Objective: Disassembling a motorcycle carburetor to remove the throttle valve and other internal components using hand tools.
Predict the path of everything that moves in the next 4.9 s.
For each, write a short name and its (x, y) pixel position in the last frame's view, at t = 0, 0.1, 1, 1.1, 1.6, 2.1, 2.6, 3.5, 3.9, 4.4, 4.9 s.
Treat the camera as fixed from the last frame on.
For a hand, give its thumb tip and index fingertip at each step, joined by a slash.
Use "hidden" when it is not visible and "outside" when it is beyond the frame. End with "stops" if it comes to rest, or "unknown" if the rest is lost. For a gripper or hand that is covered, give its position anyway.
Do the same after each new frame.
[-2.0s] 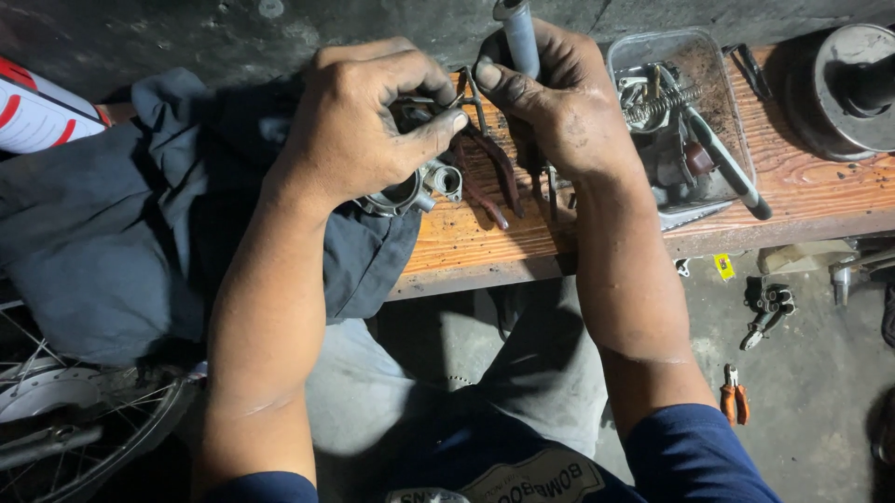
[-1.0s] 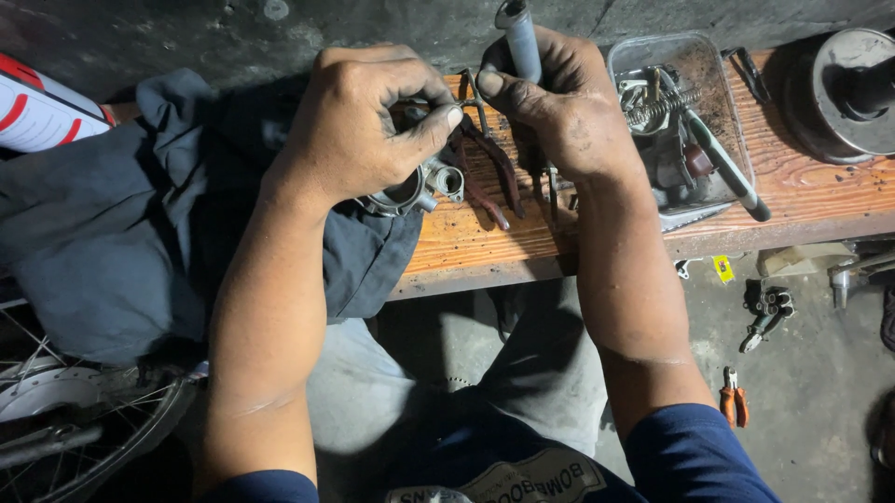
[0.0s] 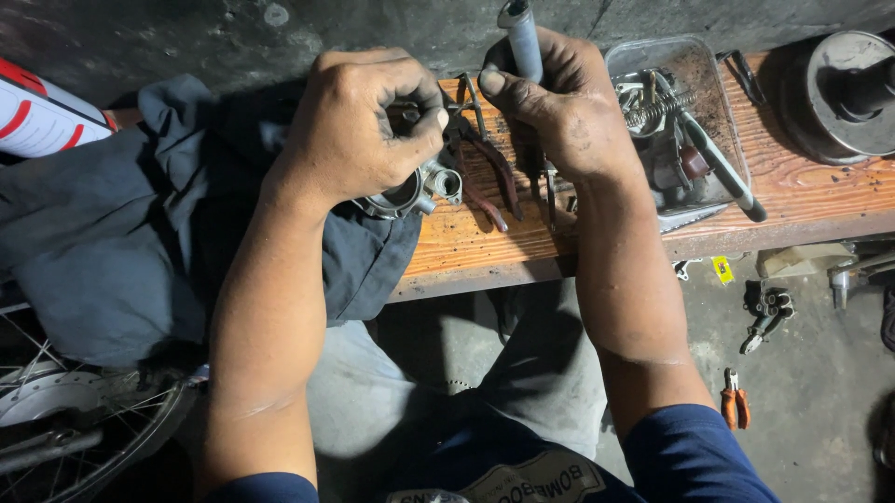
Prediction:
grey cylindrical throttle slide: (523, 42) (531, 40) (597, 50) (592, 69) (591, 119) (588, 138) (585, 145) (582, 143) (584, 143) (653, 113) (676, 121)
left hand: (432, 113)/(425, 119) (441, 111)/(420, 122) (454, 122)/(424, 120) (454, 121)/(425, 121) (452, 121)/(429, 122) (451, 120)/(435, 123) (448, 121)/(437, 122) (450, 122)/(438, 125) (449, 124)/(439, 124) (451, 125)/(443, 116) (453, 123)/(445, 118)
right hand: (483, 75)/(506, 90) (488, 71)/(507, 86) (576, 102)/(607, 108) (573, 112)/(616, 124) (588, 137)/(607, 145) (587, 149)/(608, 156) (600, 140)/(604, 152) (604, 145)/(607, 151) (604, 158)/(613, 156) (660, 137)/(681, 154) (677, 121)/(698, 138)

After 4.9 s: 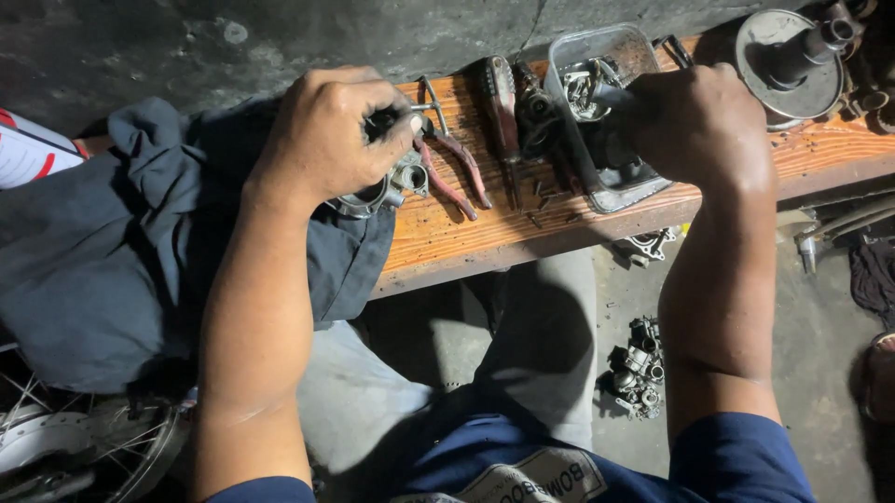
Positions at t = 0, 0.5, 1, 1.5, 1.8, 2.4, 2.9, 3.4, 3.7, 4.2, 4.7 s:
metal carburetor body: (379, 173) (377, 173) (370, 161) (378, 164) (368, 150) (371, 101) (366, 109) (353, 100) (351, 101) (358, 110) (350, 97)
grey cylindrical throttle slide: (620, 101) (621, 105) (597, 33) outside (445, 15) (435, 51) (426, 58) (429, 47) (430, 44) (431, 61) (441, 54)
left hand: (410, 117)/(403, 114) (407, 120)/(400, 120) (394, 193)/(387, 101) (370, 224)/(364, 154) (355, 213)/(362, 125) (355, 149)/(368, 63) (382, 160)/(360, 50) (332, 85)/(343, 55) (337, 71)/(344, 89) (335, 54)/(369, 64) (322, 33)/(353, 73)
right hand: (619, 100)/(642, 115) (617, 102)/(641, 120) (561, 67)/(569, 52) (444, 29)/(406, 21) (436, 52)/(422, 54) (426, 61)/(430, 81) (420, 74)/(419, 85) (419, 72)/(418, 80) (419, 67)/(420, 78) (408, 90)/(420, 89) (413, 80)/(420, 75)

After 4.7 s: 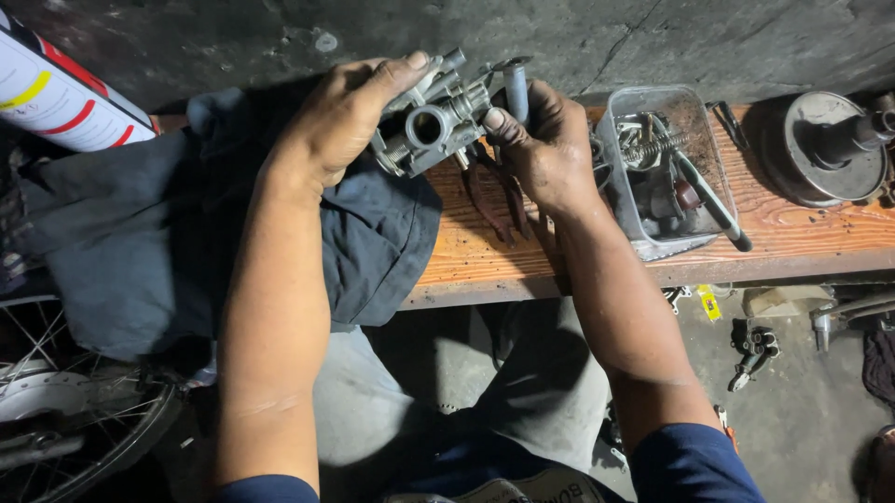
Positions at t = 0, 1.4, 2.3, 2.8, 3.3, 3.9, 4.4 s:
metal carburetor body: (431, 119) (447, 109) (444, 102) (442, 101) (428, 101) (422, 109) (419, 112)
grey cylindrical throttle slide: (516, 91) (523, 91) (517, 93) (513, 93) (497, 107) (486, 116) (484, 118)
left hand: (421, 59)/(435, 97) (439, 82)/(426, 102) (437, 66)/(429, 64) (429, 58)/(428, 68) (419, 51)/(401, 89) (427, 91)/(385, 64) (428, 91)/(394, 83)
right hand: (486, 111)/(491, 106) (494, 96)/(504, 131) (505, 111)/(493, 123) (503, 108)/(487, 129) (491, 126)/(494, 153) (470, 135)/(470, 160) (477, 141)/(474, 170)

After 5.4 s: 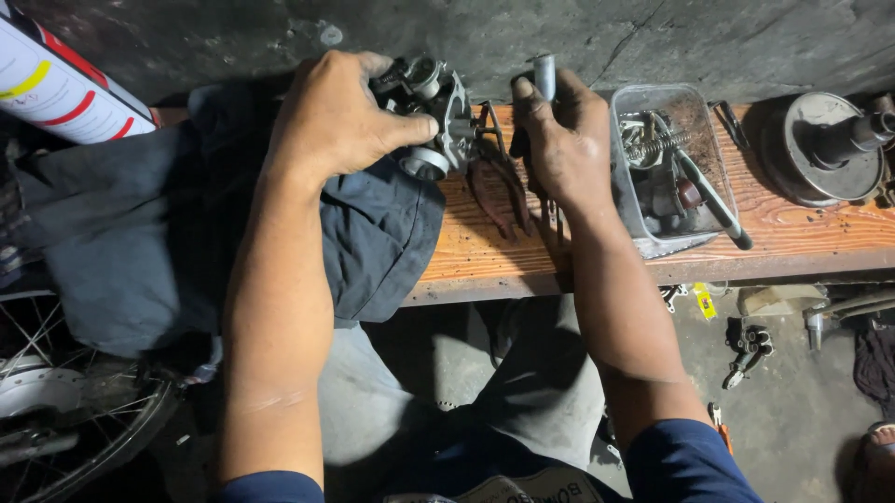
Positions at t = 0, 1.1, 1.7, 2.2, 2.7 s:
metal carburetor body: (427, 116) (444, 159) (455, 168) (453, 152) (454, 158)
grey cylindrical throttle slide: (545, 78) (496, 102) (505, 111) (504, 109) (518, 112)
left hand: (432, 129)/(392, 66) (409, 146)/(484, 89) (424, 167)/(483, 116) (461, 200)/(472, 100) (453, 196)/(477, 106)
right hand: (523, 96)/(511, 94) (491, 114)/(511, 110) (498, 112)/(510, 101) (494, 115)/(509, 99) (505, 111)/(513, 94)

